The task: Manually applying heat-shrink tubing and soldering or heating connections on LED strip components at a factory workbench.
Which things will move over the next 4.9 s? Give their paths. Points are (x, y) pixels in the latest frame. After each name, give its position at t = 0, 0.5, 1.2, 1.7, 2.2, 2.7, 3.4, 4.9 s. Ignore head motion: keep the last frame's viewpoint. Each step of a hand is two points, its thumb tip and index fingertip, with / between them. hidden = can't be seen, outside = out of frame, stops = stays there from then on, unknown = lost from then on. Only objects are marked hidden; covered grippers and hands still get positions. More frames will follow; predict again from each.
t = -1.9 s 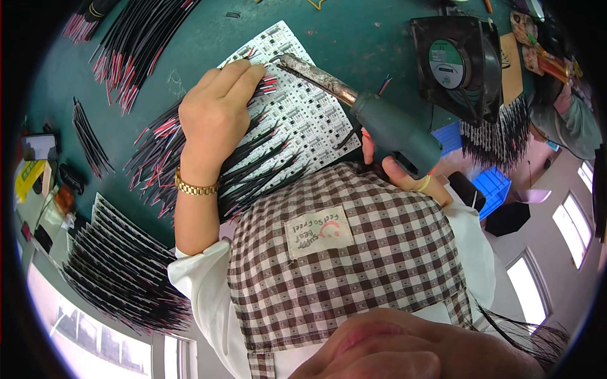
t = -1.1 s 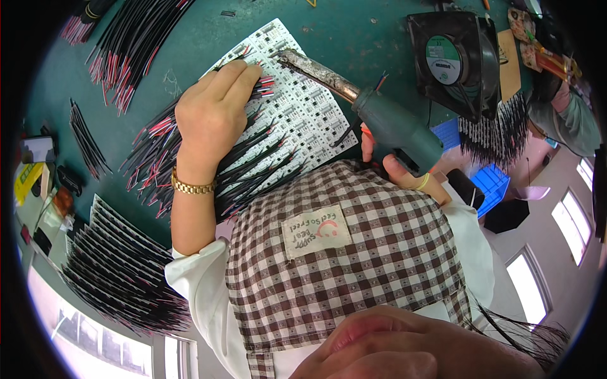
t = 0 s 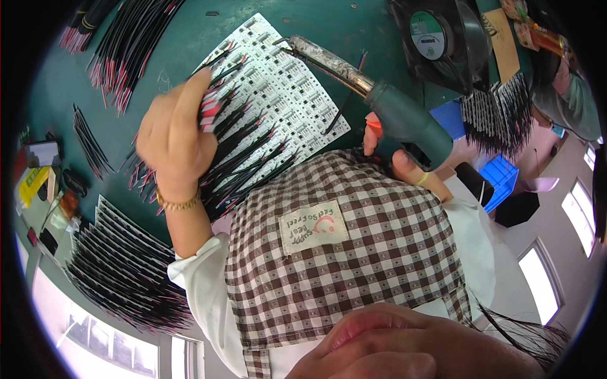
green soldering gun: (387, 106) (362, 113) (348, 124) (364, 119) (351, 122) (362, 124) (357, 123) (374, 139)
bunch of black wires with red and white tips: (207, 110) (254, 104) (257, 109) (255, 108) (254, 110) (254, 110) (256, 110) (281, 125)
left hand: (197, 105)/(212, 77) (236, 101)/(246, 84) (242, 104)/(249, 89) (240, 101)/(247, 88) (241, 103)/(251, 89) (240, 103)/(251, 89) (243, 102)/(257, 88) (264, 120)/(274, 105)
right hand: (386, 155)/(366, 121) (362, 163)/(351, 121) (346, 166)/(348, 157) (363, 172)/(346, 128) (355, 169)/(345, 135) (360, 176)/(345, 133) (360, 171)/(351, 139) (373, 176)/(358, 151)

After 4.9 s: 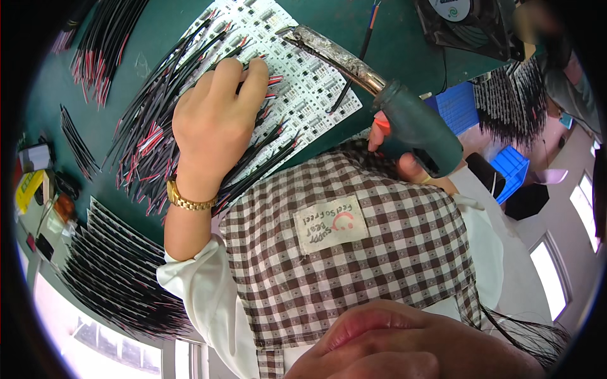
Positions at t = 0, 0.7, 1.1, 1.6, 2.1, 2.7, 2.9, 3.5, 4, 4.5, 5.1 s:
green soldering gun: (396, 107) (372, 114) (375, 117) (395, 119) (378, 114) (394, 127) (385, 123) (397, 126) (408, 123) stops
bunch of black wires with red and white tips: (268, 89) (274, 101) (278, 98) (274, 96) (263, 99) (262, 109) (259, 107) (255, 110) (280, 126) (275, 111) (276, 106)
left hand: (246, 85)/(257, 63) (247, 94)/(254, 74) (254, 89)/(262, 71) (253, 86)/(266, 63) (246, 87)/(263, 66) (243, 95)/(264, 74) (236, 92)/(268, 74) (238, 95)/(260, 77) (250, 125)/(276, 98) (256, 110)/(284, 85) (258, 106)/(283, 84)
right hand: (398, 158)/(376, 123) (382, 169)/(362, 134) (380, 178)/(370, 140) (396, 177)/(374, 123) (384, 169)/(364, 122) (383, 171)/(378, 157) (391, 179)/(370, 126) (397, 185)/(370, 125) (395, 170)/(390, 155) (392, 167)/(388, 150) (408, 177)/(389, 120)

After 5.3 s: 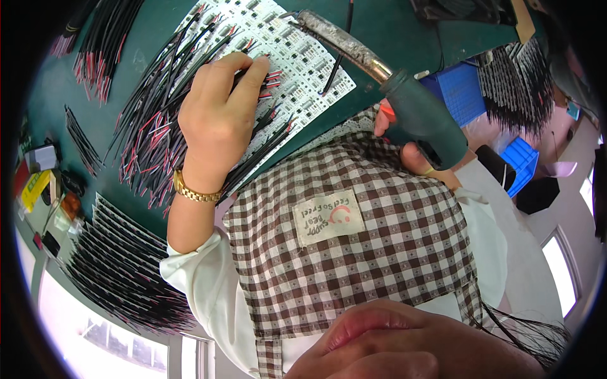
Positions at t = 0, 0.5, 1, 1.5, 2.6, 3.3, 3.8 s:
green soldering gun: (406, 97) (386, 104) (391, 105) (374, 105) (392, 101) (413, 98) (408, 98)
bunch of black wires with red and white tips: (265, 85) (271, 83) (272, 87) (260, 90) (275, 77) (250, 85) (257, 102)
left hand: (248, 82)/(262, 60) (252, 82)/(261, 60) (256, 81)/(260, 65) (244, 89)/(254, 69) (261, 73)/(272, 54) (223, 78)/(248, 53) (239, 98)/(259, 74)
right hand: (406, 154)/(379, 101) (390, 157)/(375, 125) (392, 155)/(371, 127) (385, 156)/(363, 113) (402, 154)/(381, 115) (421, 159)/(383, 96) (399, 156)/(386, 114)

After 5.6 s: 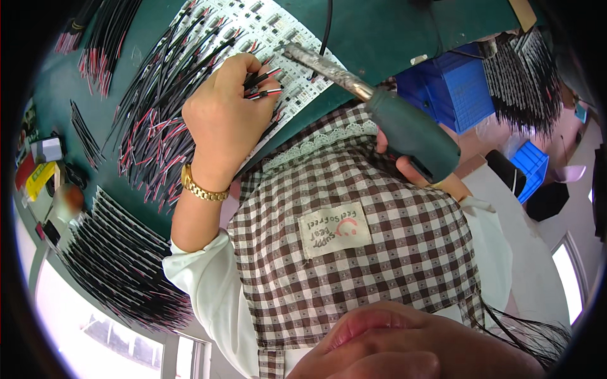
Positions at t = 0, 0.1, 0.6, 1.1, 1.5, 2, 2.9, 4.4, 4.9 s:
green soldering gun: (391, 114) (404, 108) (390, 115) (409, 114) (404, 119) (412, 120) (420, 123) (394, 128) (414, 126)
bunch of black wires with red and white tips: (254, 87) (253, 85) (254, 87) (256, 87) (257, 79) (259, 86) (285, 122) (271, 120) (266, 104)
left hand: (268, 77)/(256, 69) (267, 76)/(257, 68) (269, 79)/(259, 69) (270, 81)/(261, 69) (274, 76)/(263, 62) (282, 79)/(269, 64) (298, 95)/(286, 98) (285, 97)/(274, 100) (285, 92)/(273, 94)
right hand: (394, 163)/(380, 134) (393, 162)/(388, 129) (398, 167)/(385, 139) (410, 168)/(393, 133) (410, 175)/(395, 131) (411, 180)/(395, 133) (422, 178)/(403, 139) (394, 176)/(391, 159) (418, 183)/(399, 134)

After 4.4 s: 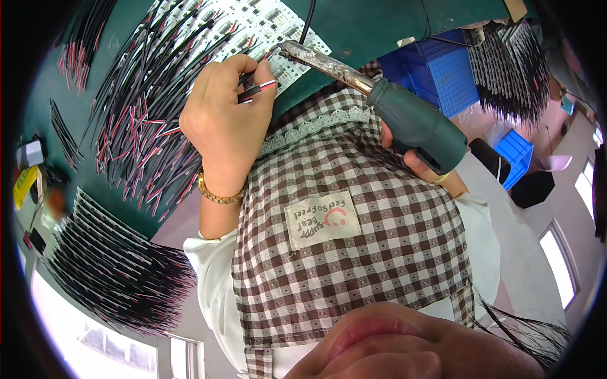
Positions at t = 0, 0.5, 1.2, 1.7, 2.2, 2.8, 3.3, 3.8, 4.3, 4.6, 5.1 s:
green soldering gun: (393, 104) (415, 103) (403, 103) (403, 115) (414, 115) (407, 102) (425, 103) (412, 99) (408, 100) (440, 104) (436, 99)
bunch of black wires with red and white tips: (249, 92) (243, 74) (246, 64) (258, 72) (247, 80) (249, 67) (286, 69) (282, 74) (290, 74) (288, 77) (277, 96)
left hand: (266, 67)/(253, 68) (267, 60)/(252, 62) (271, 62)/(257, 56) (282, 65)/(266, 59) (271, 72)/(256, 66) (272, 65)/(257, 54) (267, 68)/(286, 54) (267, 69)/(288, 56) (274, 69)/(293, 54) (273, 77)/(292, 61) (272, 86)/(274, 71)
right hand: (392, 159)/(389, 139) (421, 166)/(396, 113) (406, 166)/(394, 117) (404, 169)/(408, 145) (414, 181)/(401, 141) (420, 166)/(394, 118) (423, 160)/(407, 127) (421, 162)/(401, 114) (417, 161)/(404, 127) (421, 152)/(416, 137) (449, 164)/(408, 105)

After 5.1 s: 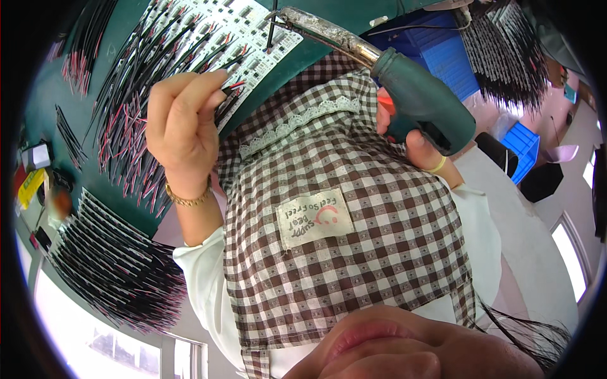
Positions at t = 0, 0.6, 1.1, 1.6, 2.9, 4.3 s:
green soldering gun: (399, 76) (386, 85) (370, 97) (373, 97) (392, 97) (413, 53)
bunch of black wires with red and white tips: (226, 92) (237, 90) (233, 93) (231, 91) (230, 93) (242, 159)
left hand: (223, 84)/(218, 70) (252, 68)/(241, 73) (244, 71)/(236, 77) (241, 70)/(235, 76) (247, 75)/(240, 76) (251, 144)/(245, 135)
right hand: (417, 141)/(375, 88) (384, 139)/(371, 117) (382, 152)/(365, 114) (383, 149)/(367, 120) (400, 151)/(374, 109) (444, 44)/(372, 8)

